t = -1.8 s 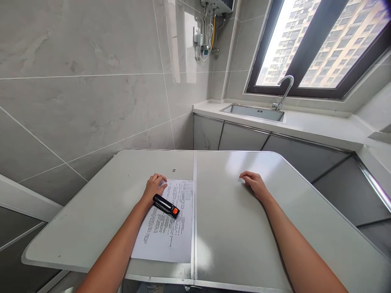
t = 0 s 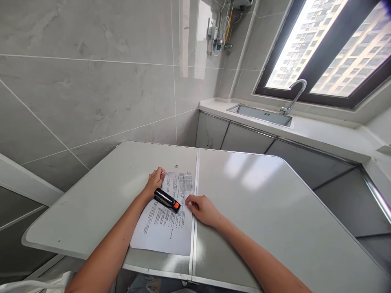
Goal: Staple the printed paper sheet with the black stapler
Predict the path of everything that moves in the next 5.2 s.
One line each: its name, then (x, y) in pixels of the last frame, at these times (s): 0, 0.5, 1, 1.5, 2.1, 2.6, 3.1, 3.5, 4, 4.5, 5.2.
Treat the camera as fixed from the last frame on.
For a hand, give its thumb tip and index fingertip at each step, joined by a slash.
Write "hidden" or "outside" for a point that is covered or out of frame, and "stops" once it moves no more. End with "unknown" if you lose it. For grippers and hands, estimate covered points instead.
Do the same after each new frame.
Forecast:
black stapler with orange button: (167, 200) (182, 205) (196, 206) (194, 201) (196, 199) (198, 200) (197, 198) (195, 198) (198, 188) (201, 187) (199, 200)
printed paper sheet: (166, 212) (184, 218) (200, 219) (198, 216) stops
left hand: (165, 173)/(166, 175) (166, 175)/(166, 175) (178, 200)/(180, 197) (185, 208)/(181, 201) (183, 205)/(185, 197) (184, 204)/(184, 199) (185, 205)/(181, 200) (184, 206)/(183, 198) (181, 184)/(188, 180) (178, 180)/(181, 179) (178, 180)/(182, 173)
right hand: (189, 207)/(186, 207) (210, 210)/(205, 215) (221, 205)/(217, 208) (198, 208)/(197, 201) (199, 203)/(197, 199) (215, 197)/(219, 206) (215, 203)/(222, 210) (196, 205)/(193, 194) (204, 195)/(193, 191) (206, 193)/(198, 186) (194, 190)/(190, 184)

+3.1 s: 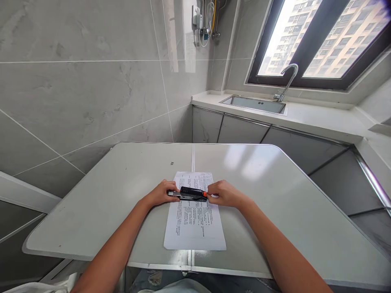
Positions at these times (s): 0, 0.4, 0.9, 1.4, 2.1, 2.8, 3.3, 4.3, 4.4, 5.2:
black stapler with orange button: (193, 194) (192, 194) (193, 184) (196, 182) (195, 195) (198, 193) stops
small strip of staples: (172, 163) (172, 163) (172, 163) (172, 163) (172, 163) (172, 163) (172, 163) hidden hidden (180, 188)
left hand: (181, 202)/(177, 196) (180, 202)/(179, 195) (175, 181)/(182, 177) (172, 177)/(175, 176) (171, 178)/(176, 170) (168, 176)/(170, 174) (168, 171)/(172, 167) (169, 176)/(170, 175) (171, 178)/(172, 176) (179, 189)/(182, 183)
right hand: (210, 196)/(217, 202) (191, 200)/(188, 189) (198, 190)/(187, 187) (200, 188)/(192, 182) (187, 186)/(183, 181) (200, 164)/(200, 165) (218, 163)/(222, 166) (220, 164)/(220, 164) (223, 163)/(221, 163) (209, 181)/(205, 181)

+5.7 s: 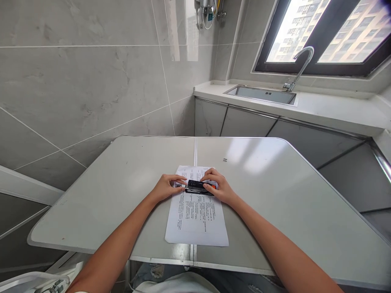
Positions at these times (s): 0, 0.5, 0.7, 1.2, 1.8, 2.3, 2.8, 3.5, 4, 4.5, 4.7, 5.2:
black stapler with orange button: (200, 187) (199, 186) (200, 186) (199, 187) (232, 176) (226, 178) (225, 179) (221, 178) (216, 172) (212, 188) (228, 191) (228, 191)
printed paper sheet: (197, 204) (197, 204) (197, 204) (197, 204) (196, 201) (192, 202) (192, 202) (192, 202) (192, 202) (216, 206) (233, 209) (232, 208)
left hand: (185, 189)/(187, 181) (180, 190)/(183, 188) (177, 187)/(179, 189) (187, 185)/(185, 184) (189, 193)/(193, 181) (188, 195)/(192, 182) (189, 195)/(192, 183) (188, 194)/(191, 183) (180, 175)/(182, 174) (175, 171)/(175, 175) (172, 168)/(171, 177) (163, 163)/(156, 176)
right hand: (204, 184)/(201, 182) (200, 192)/(195, 182) (201, 191)/(197, 181) (200, 191)/(196, 180) (231, 180)/(227, 172) (224, 179)/(216, 172) (225, 180)/(214, 173) (226, 181)/(213, 173) (215, 178)/(215, 174) (214, 192)/(214, 190) (228, 196)/(227, 191) (254, 159)/(259, 169)

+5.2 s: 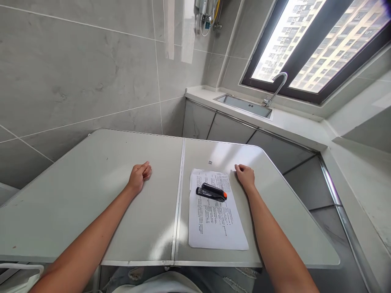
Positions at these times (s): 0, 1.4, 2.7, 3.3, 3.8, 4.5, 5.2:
black stapler with orange button: (211, 192) (211, 192) (209, 191) (200, 209) (194, 205) (152, 190) (147, 183)
printed paper sheet: (214, 208) (214, 208) (215, 208) (208, 223) (203, 223) (156, 213) (147, 207)
left hand: (150, 162)/(140, 175) (147, 159)/(145, 172) (149, 160)/(146, 173) (149, 160)/(147, 173) (149, 160)/(146, 174) (130, 155)/(123, 168) (134, 157)/(128, 169)
right hand: (236, 164)/(239, 172) (234, 166)/(236, 174) (212, 203)/(202, 191) (205, 215)/(193, 212) (197, 216)/(184, 205) (153, 198)/(147, 194) (142, 188)/(143, 180)

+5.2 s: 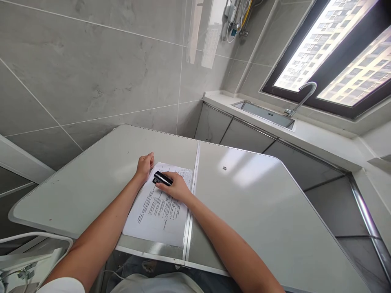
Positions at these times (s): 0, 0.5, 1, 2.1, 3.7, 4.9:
small strip of staples: (224, 168) (223, 169) hidden (177, 155) stops
left hand: (154, 153)/(148, 164) (155, 154)/(149, 164) (155, 154)/(149, 164) (157, 154)/(151, 164) (155, 156)/(159, 156) (164, 162)/(166, 164)
right hand: (160, 183)/(161, 176) (226, 170)/(221, 170) (180, 154)/(179, 150) (254, 182)/(254, 186) (247, 183)/(256, 189) (189, 185)/(192, 193)

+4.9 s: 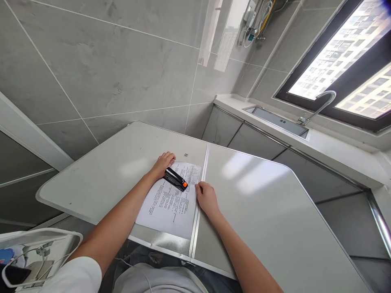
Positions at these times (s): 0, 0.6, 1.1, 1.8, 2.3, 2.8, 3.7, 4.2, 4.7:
black stapler with orange button: (175, 179) (190, 183) (201, 183) (200, 184) (201, 184) (200, 184) (198, 178) (201, 186) (201, 181)
printed paper sheet: (172, 198) (190, 200) (202, 201) stops
left hand: (174, 160)/(175, 161) (175, 162)/(176, 164) (184, 178)/(185, 179) (190, 187)/(187, 181) (190, 187)/(185, 181) (191, 187)/(185, 180) (184, 162)/(192, 164) (180, 159)/(183, 161) (193, 183)/(192, 190)
right hand: (198, 184)/(200, 192) (215, 187)/(214, 194) (224, 189)/(226, 196) (206, 185)/(206, 176) (218, 185)/(220, 198) (211, 184)/(209, 180) (202, 188)/(192, 183) (203, 190)/(201, 182) (197, 190)/(191, 185)

